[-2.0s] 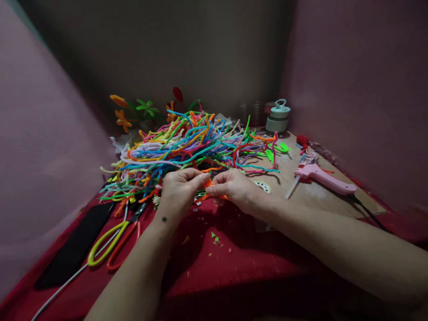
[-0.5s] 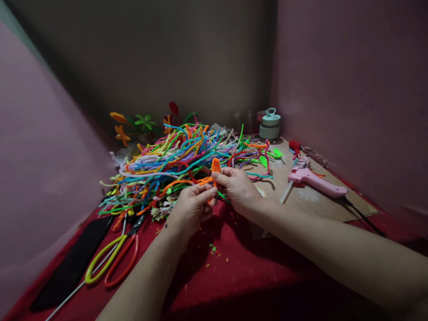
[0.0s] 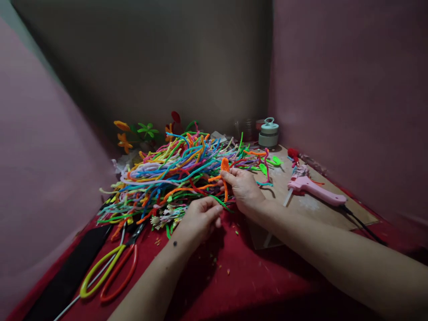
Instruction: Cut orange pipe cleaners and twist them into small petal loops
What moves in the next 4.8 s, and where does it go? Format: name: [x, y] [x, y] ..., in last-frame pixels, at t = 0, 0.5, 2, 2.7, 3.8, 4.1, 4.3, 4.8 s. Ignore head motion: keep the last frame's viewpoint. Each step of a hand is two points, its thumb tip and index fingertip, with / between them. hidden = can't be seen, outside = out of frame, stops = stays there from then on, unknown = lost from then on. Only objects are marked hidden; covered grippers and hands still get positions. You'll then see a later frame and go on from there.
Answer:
orange pipe cleaner petal loop: [225, 169] [209, 182] [204, 197] [203, 202] [204, 204] [205, 201] stops
left hand: [224, 205]/[219, 213] [208, 190]/[204, 197] [202, 188]/[202, 197] [203, 193]/[206, 201] [206, 192]/[205, 201] [206, 192]/[205, 202] [209, 193]/[208, 202] [206, 192]/[204, 192]
right hand: [218, 172]/[221, 178] [207, 191]/[209, 191] [205, 207]/[208, 210] [202, 212]/[210, 214] [204, 206]/[202, 207] [202, 209]/[203, 209] [203, 207]/[206, 207] [205, 208]/[209, 208]

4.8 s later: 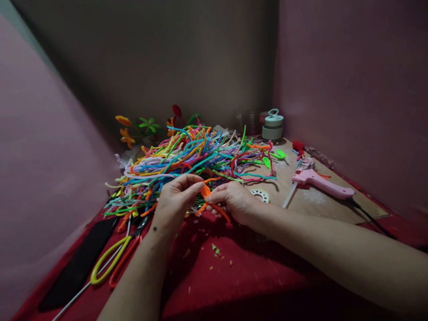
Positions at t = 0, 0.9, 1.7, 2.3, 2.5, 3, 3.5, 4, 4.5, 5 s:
orange pipe cleaner petal loop: [206, 193] [205, 197] [205, 198] [206, 196] [209, 198] [205, 196] [211, 181] [218, 175] [220, 175] [216, 173]
left hand: [208, 185]/[206, 185] [202, 188]/[204, 189] [201, 187]/[200, 189] [207, 186]/[206, 193] [210, 189]/[207, 196] [209, 186]/[201, 197] [215, 192]/[208, 198] [208, 183]/[207, 188] [225, 196]/[216, 200] [213, 190]/[209, 193]
right hand: [207, 201]/[211, 201] [207, 205]/[211, 206] [207, 205]/[211, 204] [204, 205]/[209, 208] [208, 207]/[212, 211] [204, 204]/[207, 207] [207, 187]/[215, 194] [213, 177]/[217, 183] [215, 178]/[221, 184] [214, 175]/[218, 183]

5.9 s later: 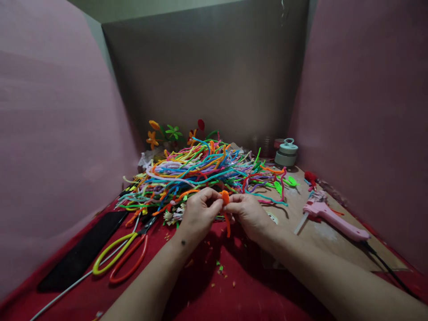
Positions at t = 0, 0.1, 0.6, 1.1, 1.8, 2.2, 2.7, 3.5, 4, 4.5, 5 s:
orange pipe cleaner petal loop: [225, 199] [226, 200] [223, 202] [223, 208] [223, 198] [222, 200] [223, 199] [227, 196] [232, 194] [228, 196] [234, 194]
left hand: [223, 200]/[224, 204] [223, 200]/[223, 205] [223, 196]/[222, 198] [220, 200]/[220, 205] [219, 189]/[218, 196] [223, 194]/[222, 198] [224, 199]/[224, 204] [221, 197]/[220, 203] [230, 210]/[230, 215] [225, 203]/[224, 210] [226, 204]/[225, 209]
right hand: [224, 211]/[228, 213] [225, 212]/[230, 214] [222, 210]/[226, 213] [221, 214]/[225, 220] [221, 206]/[220, 205] [220, 209]/[220, 209] [222, 213]/[225, 214] [224, 202]/[225, 203] [226, 202]/[229, 204] [225, 199]/[224, 199] [227, 199]/[227, 202]

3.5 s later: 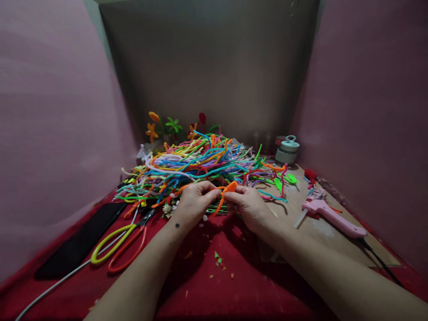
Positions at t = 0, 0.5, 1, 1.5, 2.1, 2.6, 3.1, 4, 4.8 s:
left hand: [222, 191]/[220, 197] [231, 204]/[230, 209] [226, 197]/[224, 204] [226, 198]/[225, 203] [223, 196]/[225, 204] [223, 194]/[235, 202] [229, 203]/[225, 210] [230, 197]/[225, 194] [225, 186]/[223, 186]
right hand: [224, 196]/[226, 197] [227, 196]/[230, 198] [225, 193]/[225, 193] [228, 193]/[227, 196] [226, 193]/[225, 194] [230, 189]/[229, 188] [226, 191]/[226, 192] [226, 191]/[225, 194] [224, 195]/[226, 201]

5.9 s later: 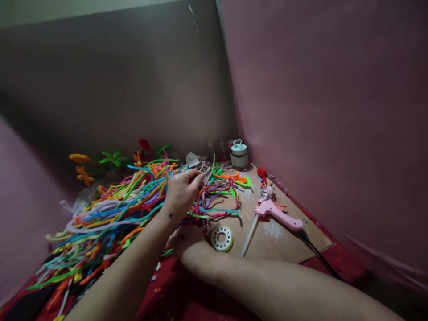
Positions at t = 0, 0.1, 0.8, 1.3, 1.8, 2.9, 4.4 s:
long orange pipe cleaner: [111, 255] [111, 255] [111, 255] [119, 257] [138, 244] [127, 182] [118, 233]
left hand: [206, 176]/[207, 182] [189, 183]/[191, 187] [126, 200]/[129, 197] [135, 209]/[140, 198] [123, 223]/[130, 216] [152, 227]/[156, 219] [111, 221]/[116, 217]
right hand: [165, 236]/[163, 240] [170, 242]/[167, 251] [160, 245]/[160, 256] [163, 224]/[165, 232] [170, 226]/[169, 223] [179, 198]/[190, 197] [169, 231]/[172, 238]

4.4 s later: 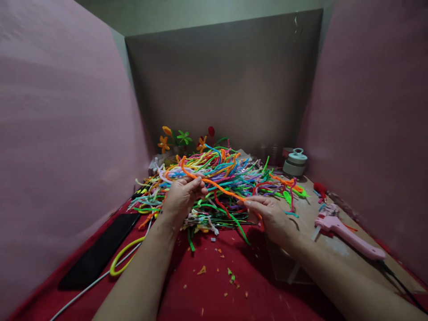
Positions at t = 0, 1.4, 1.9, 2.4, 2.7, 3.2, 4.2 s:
long orange pipe cleaner: [217, 186] [200, 189] [195, 217] [203, 207] [205, 204] [208, 205] [210, 205]
scissors with yellow and red handles: [130, 253] [152, 245] [173, 246] [202, 246] [217, 243] [219, 234] [221, 230]
left hand: [203, 178]/[202, 177] [149, 250]/[148, 249] unknown
right hand: [245, 201]/[244, 208] [247, 209]/[244, 206] [244, 208]/[250, 214] [245, 205]/[248, 209] [245, 207]/[243, 209] [245, 212]/[241, 210] [242, 215]/[244, 216]

